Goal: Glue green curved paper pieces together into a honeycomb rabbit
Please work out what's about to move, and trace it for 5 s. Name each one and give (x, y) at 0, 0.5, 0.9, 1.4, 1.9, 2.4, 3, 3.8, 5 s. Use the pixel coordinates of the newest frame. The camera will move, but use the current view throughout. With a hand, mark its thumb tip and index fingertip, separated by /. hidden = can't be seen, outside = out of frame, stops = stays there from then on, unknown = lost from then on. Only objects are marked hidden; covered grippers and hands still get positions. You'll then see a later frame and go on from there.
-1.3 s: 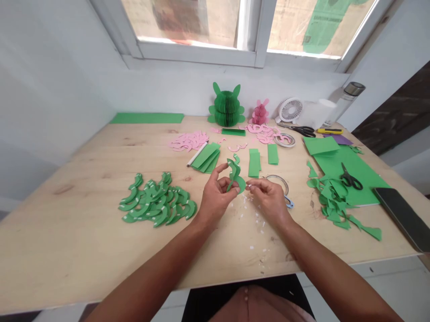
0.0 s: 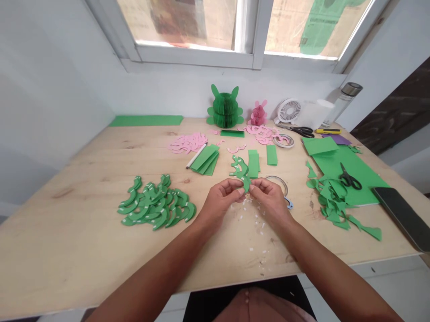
green curved paper piece: (244, 174) (244, 175) (245, 175) (248, 175) (249, 175) (248, 176) (247, 176) (241, 181) (234, 188)
left hand: (246, 191)/(243, 187) (248, 194)/(244, 187) (248, 193)/(244, 187) (247, 191)/(244, 187) (244, 191)/(243, 190) (241, 191)/(243, 190) (236, 185)/(239, 184) (239, 184)/(239, 184) (231, 182)/(229, 186)
right hand: (248, 187)/(248, 188) (249, 187)/(247, 188) (250, 183)/(248, 190) (248, 185)/(248, 188) (250, 186)/(249, 187) (249, 187)/(249, 188) (249, 189)/(250, 189) (243, 192)/(242, 193) (239, 197)/(240, 200)

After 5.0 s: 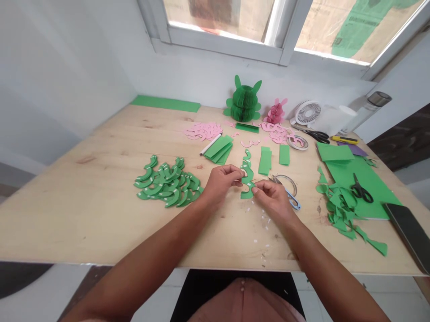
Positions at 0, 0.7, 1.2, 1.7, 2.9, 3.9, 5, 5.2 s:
left hand: (246, 174)/(243, 177) (252, 178)/(251, 177) (254, 177)/(251, 174) (251, 175)/(251, 169) (246, 170)/(244, 171) (248, 177)/(248, 180) stops
right hand: (252, 189)/(251, 192) (255, 187)/(254, 191) (256, 185)/(256, 189) (258, 186)/(258, 189) (255, 185)/(253, 186) (252, 176)/(249, 175) (254, 177)/(250, 179) (255, 177)/(251, 179)

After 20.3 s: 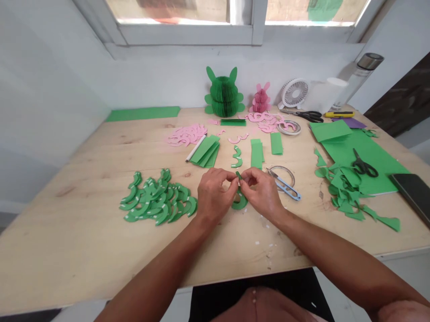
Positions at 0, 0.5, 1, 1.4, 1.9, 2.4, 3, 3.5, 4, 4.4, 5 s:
green curved paper piece: (240, 192) (240, 192) (240, 192) (240, 193) (240, 191) (242, 186) (243, 182) (240, 179) (240, 176) (236, 173) (240, 168)
right hand: (243, 182)/(241, 182) (242, 182)/(241, 182) (242, 182)/(241, 182) (242, 182)/(240, 183) (242, 182)/(241, 181) (242, 176)/(245, 175) (244, 173)/(247, 172) (244, 173)/(245, 173) (241, 175)/(245, 180) (239, 179)/(241, 181) (242, 177)/(242, 179)

